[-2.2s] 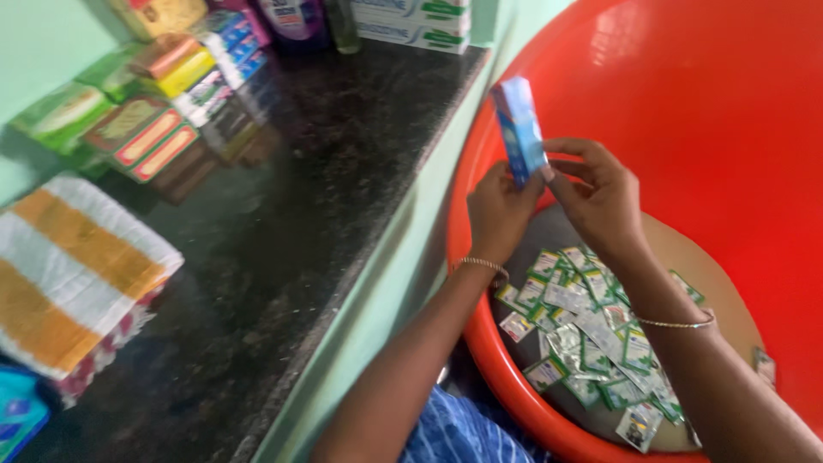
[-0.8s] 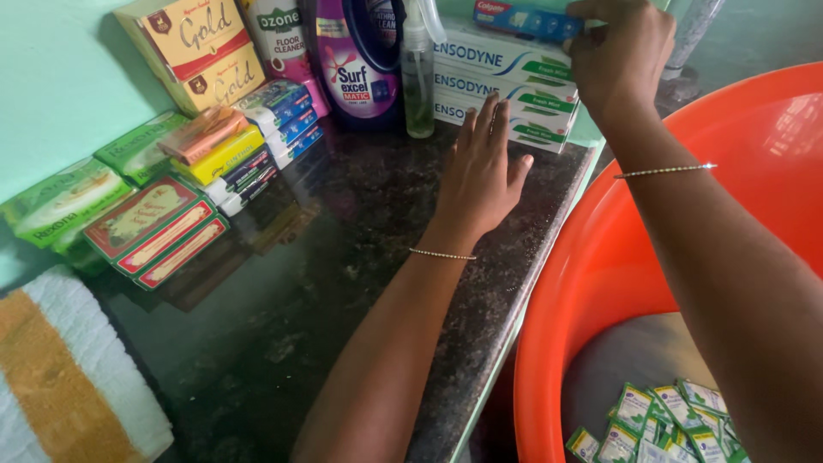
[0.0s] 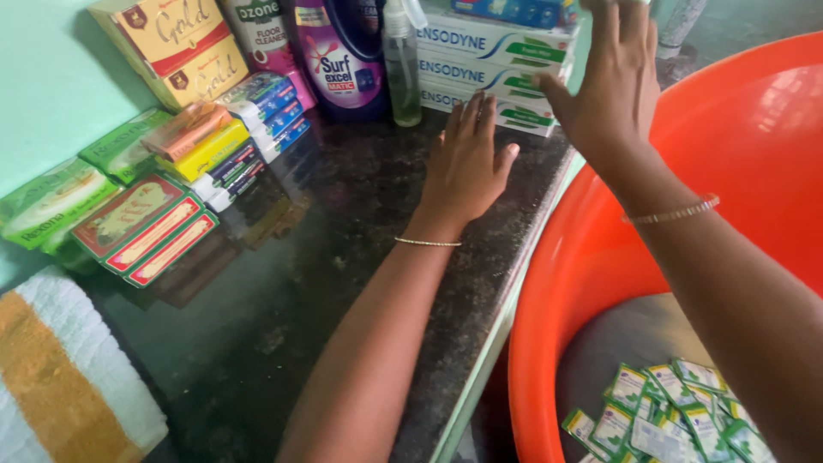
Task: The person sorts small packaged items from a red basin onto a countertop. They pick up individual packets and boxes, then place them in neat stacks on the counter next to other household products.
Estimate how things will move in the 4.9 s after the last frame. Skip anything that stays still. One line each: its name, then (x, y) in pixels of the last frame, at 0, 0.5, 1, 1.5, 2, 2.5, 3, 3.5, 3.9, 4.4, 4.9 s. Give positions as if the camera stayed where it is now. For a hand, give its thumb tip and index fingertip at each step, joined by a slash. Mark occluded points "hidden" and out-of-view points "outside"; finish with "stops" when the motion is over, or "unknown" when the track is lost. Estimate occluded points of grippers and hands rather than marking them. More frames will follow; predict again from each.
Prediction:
round grey and beige cushion: (649, 383) (649, 383) (649, 383) (649, 383) (649, 383) (649, 383) (649, 383) (649, 383) (700, 430) (722, 423) (746, 425)
pile of green and white sachets: (662, 414) (662, 414) (671, 432) (651, 410) (651, 392) (644, 386) (660, 388) (683, 379) stops
left hand: (514, 146)/(489, 93) (513, 206)/(472, 124) (695, 451)/(623, 363) (700, 453)/(629, 402) (681, 449)/(627, 371) outside (678, 418)/(642, 369) outside outside outside/(729, 462) outside/(729, 444)
right hand: (548, 83)/(589, 8) (739, 303)/(784, 250) outside outside/(720, 409) outside outside (747, 435)/(760, 379) outside outside outside outside

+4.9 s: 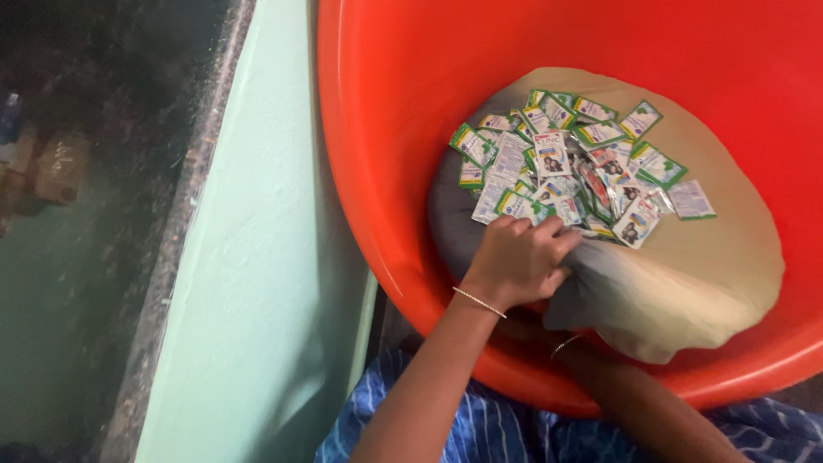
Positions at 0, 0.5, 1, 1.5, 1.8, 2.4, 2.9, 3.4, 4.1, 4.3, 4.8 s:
round grey and beige cushion: (607, 208) (592, 197) (602, 252) stops
pile of green and white sachets: (572, 167) (572, 167) (572, 167) (572, 167) (572, 167) (557, 219) (566, 198) (560, 198) (571, 206) stops
white shampoo sachet: hidden hidden hidden hidden hidden hidden hidden hidden (520, 168) (518, 164) (451, 140)
white shampoo sachet: hidden hidden hidden hidden hidden hidden hidden hidden (596, 173) (599, 161) (570, 158)
left hand: (560, 272)/(571, 241) (553, 270)/(564, 236) (501, 284)/(479, 267) (458, 289)/(440, 275) (453, 293)/(443, 287) (520, 257)/(496, 219) (533, 204)/(519, 171) (527, 182)/(524, 168) (511, 176)/(502, 160) (514, 176)/(499, 155) (444, 163)/(417, 120)
right hand: (515, 325)/(503, 317) (524, 342)/(507, 326) (599, 311)/(569, 266) (607, 321)/(634, 226) (609, 341)/(625, 238) (601, 299)/(607, 221) (629, 191)/(626, 183) (594, 178)/(597, 163) (593, 180)/(601, 155) (594, 170)/(610, 131) (581, 151)/(588, 131)

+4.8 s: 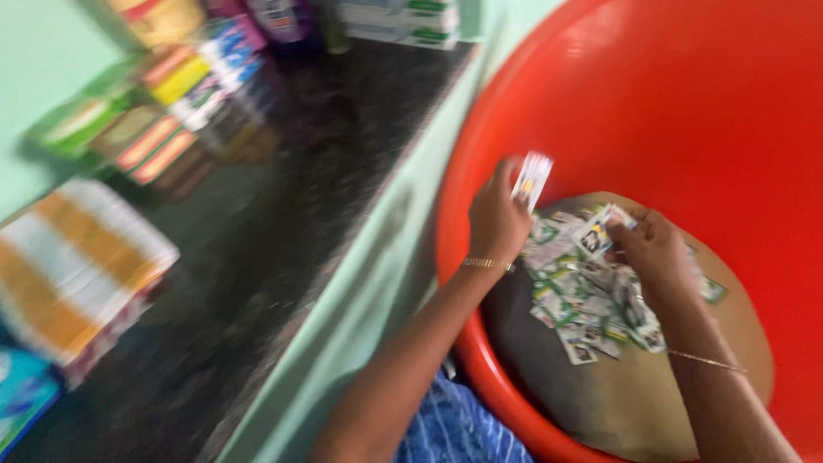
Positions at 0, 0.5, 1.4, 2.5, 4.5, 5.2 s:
white shampoo sachet: (531, 180) (267, 150) (264, 120) (247, 89) (264, 105) (252, 102)
white shampoo sachet: (601, 231) (324, 188) (276, 124) (257, 76) (283, 96) (273, 83)
left hand: (521, 194)/(516, 162) (276, 153)/(254, 145) (294, 141)/(288, 123) (261, 106)/(261, 101) (271, 118)/(246, 95) (305, 170)/(263, 127)
right hand: (609, 225)/(616, 219) (335, 177)/(345, 150) (296, 136)/(300, 128) (285, 91)/(280, 80) (297, 109)/(313, 85) (334, 235)/(345, 187)

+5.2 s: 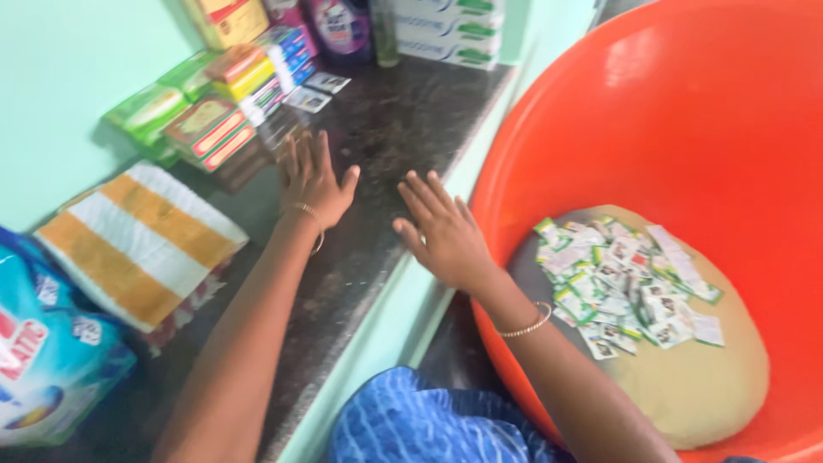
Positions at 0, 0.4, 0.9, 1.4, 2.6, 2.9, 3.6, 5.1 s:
white shampoo sachet: hidden hidden hidden hidden (563, 182) (396, 132) (313, 137) (302, 120)
white shampoo sachet: hidden hidden hidden (640, 301) (597, 273) (501, 236) (329, 158) (322, 166)
left hand: (359, 171)/(320, 131) (530, 220)/(503, 169) (613, 297)/(603, 286) (620, 299)/(621, 289) (542, 174)/(546, 153) (378, 123)/(375, 112) (317, 138)/(301, 120) (320, 128)/(312, 119)
right hand: (399, 229)/(407, 185) (572, 296)/(581, 266) (645, 302)/(648, 291) (635, 305)/(633, 289) (613, 269)/(611, 251) (525, 220)/(510, 212) (348, 169)/(346, 151) (343, 174)/(329, 166)

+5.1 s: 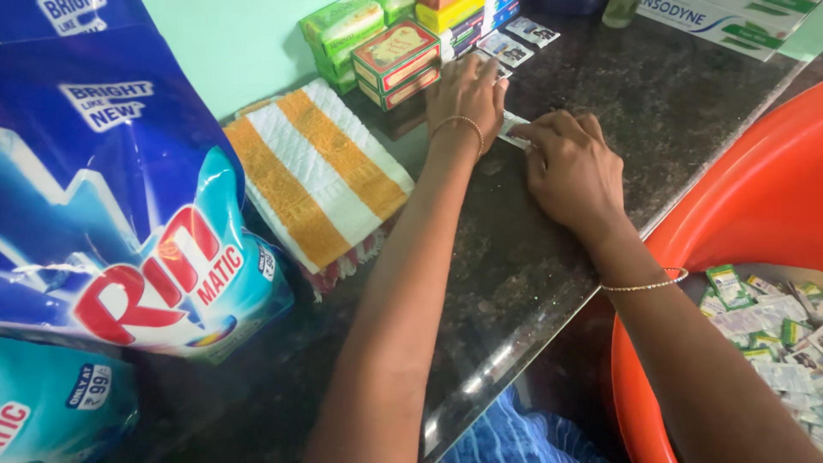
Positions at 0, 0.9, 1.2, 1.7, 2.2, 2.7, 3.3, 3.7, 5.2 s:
white shampoo sachet: (518, 131) (508, 120) (474, 108) (459, 100) stops
left hand: (502, 81)/(492, 67) (491, 144)/(452, 104) (489, 147)/(452, 100) (483, 149)/(450, 110) (487, 149)/(456, 105) (485, 150)/(460, 107) (492, 149)/(476, 105) (636, 230)/(627, 176) (780, 330)/(771, 321)
right hand: (534, 147)/(517, 133) (537, 144)/(511, 124) (505, 140)/(475, 108) (493, 128)/(471, 91) (490, 141)/(475, 87) (500, 128)/(510, 66) (515, 236)/(524, 187) (672, 360)/(687, 310) (769, 345)/(772, 326)

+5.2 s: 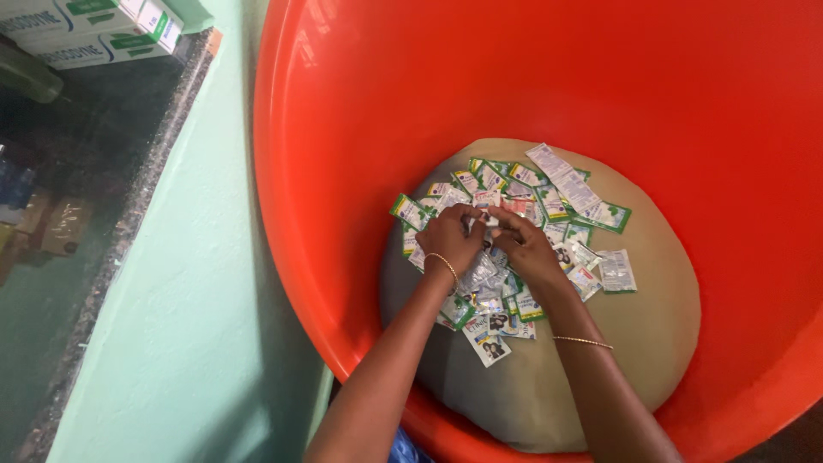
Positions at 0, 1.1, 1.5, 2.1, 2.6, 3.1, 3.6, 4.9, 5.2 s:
white shampoo sachet: (484, 220) outside outside outside outside outside stops
left hand: (484, 223)/(479, 216) outside outside outside outside outside outside (509, 256)/(515, 249) (505, 264)/(513, 255)
right hand: (493, 237)/(491, 213) outside outside outside outside outside (200, 430)/(150, 383) (537, 282)/(531, 264) (536, 287)/(531, 269)

